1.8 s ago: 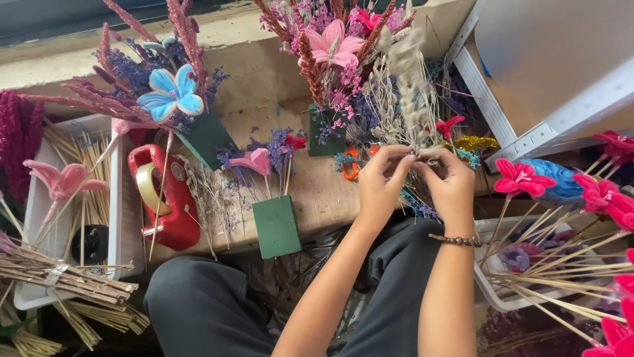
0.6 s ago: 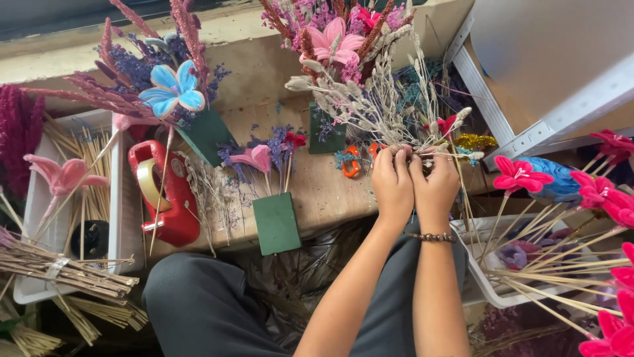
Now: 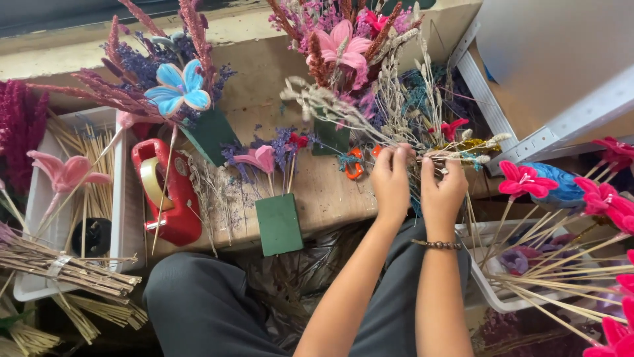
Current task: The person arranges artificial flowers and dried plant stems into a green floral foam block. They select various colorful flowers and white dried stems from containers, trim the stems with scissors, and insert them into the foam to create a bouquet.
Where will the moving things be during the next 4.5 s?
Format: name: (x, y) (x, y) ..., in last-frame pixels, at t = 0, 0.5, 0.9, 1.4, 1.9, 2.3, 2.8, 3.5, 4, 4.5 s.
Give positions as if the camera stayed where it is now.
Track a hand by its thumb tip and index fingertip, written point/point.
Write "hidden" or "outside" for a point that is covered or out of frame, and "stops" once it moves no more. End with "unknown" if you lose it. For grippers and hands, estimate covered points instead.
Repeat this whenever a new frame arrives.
white dried grass sprig: (339, 112) (432, 118) (252, 133) (210, 199) (211, 198) (210, 192) stops
sparse branching dried grass stem: (468, 152) (461, 152) (482, 144) (463, 149) (495, 120) (529, 144) (481, 113) (499, 118) (507, 118) (507, 118)
slender white dried grass sprig: hidden hidden (427, 89) (427, 89) (427, 89) (427, 89) (427, 89) (444, 103) (438, 104) (441, 109)
left hand: (400, 148)/(410, 151) (406, 158)/(402, 156) (280, 216)/(290, 209) (232, 239)/(233, 234) (232, 238)/(233, 245) (280, 232)/(277, 230) (236, 235)/(234, 228) (368, 192)/(371, 184) (445, 142)/(428, 153) (425, 167)/(429, 169)
right hand: (428, 161)/(435, 162) (435, 161)/(444, 163) (451, 158)/(456, 159) (453, 155)/(460, 158) (496, 143)/(485, 137) (517, 145)/(552, 138) (477, 144)/(486, 127) (448, 160)/(460, 148) (459, 167)/(463, 153) (468, 169)/(470, 161)

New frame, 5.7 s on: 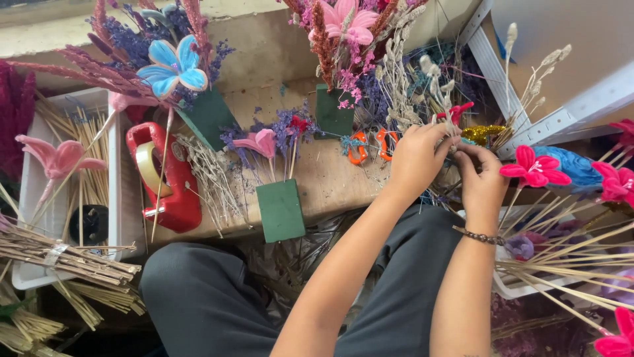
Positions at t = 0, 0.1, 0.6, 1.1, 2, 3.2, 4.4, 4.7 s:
slender white dried grass sprig: (440, 99) (450, 106) (514, 154) (407, 76) (251, 125) (212, 180) hidden hidden
bunch of white dried grass: (400, 91) (400, 91) (400, 91) (400, 91) (400, 91) (432, 97) (476, 114) (480, 115)
fluffy white dried grass sprig: hidden hidden hidden hidden hidden hidden (399, 102) (414, 109)
left hand: (455, 138)/(451, 136) (454, 141)/(450, 139) (463, 146)/(462, 145) (454, 131)/(447, 138) (299, 204)/(304, 190) (284, 206)/(285, 206) (432, 143)/(424, 142) (436, 166)/(440, 147)
right hand: (456, 151)/(457, 144) (455, 153)/(457, 147) (461, 158)/(463, 158) (458, 150)/(459, 147) (479, 149)/(481, 146) (456, 137)/(463, 140) (482, 155)/(491, 161) (483, 154)/(494, 160)

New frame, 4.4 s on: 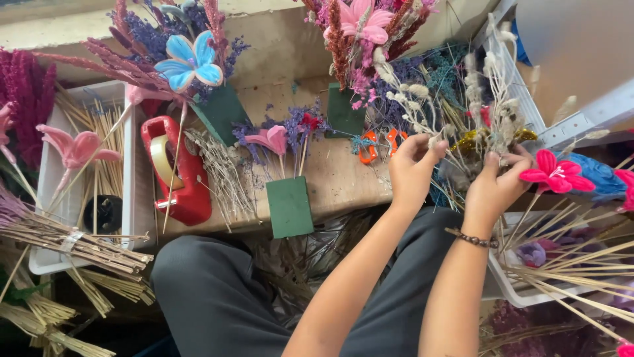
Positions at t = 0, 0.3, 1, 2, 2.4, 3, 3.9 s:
bunch of white dried grass: (490, 114) (495, 116) (447, 123) (441, 122) (441, 125) (437, 127) (440, 118)
fluffy white dried grass sprig: (411, 101) (426, 108) (422, 95) (422, 195) (381, 104) (224, 174) (220, 169)
left hand: (444, 143)/(436, 141) (447, 166)/(452, 146) (455, 156)/(448, 152) (459, 169)/(459, 166) (434, 170)/(424, 170) (241, 218)/(244, 218) (241, 206)/(235, 203)
right hand: (495, 156)/(503, 163) (495, 156)/(507, 162) (460, 166)/(454, 166) (460, 161)/(457, 157) (459, 167)/(456, 161) (463, 168)/(459, 161) (471, 162)/(498, 145)

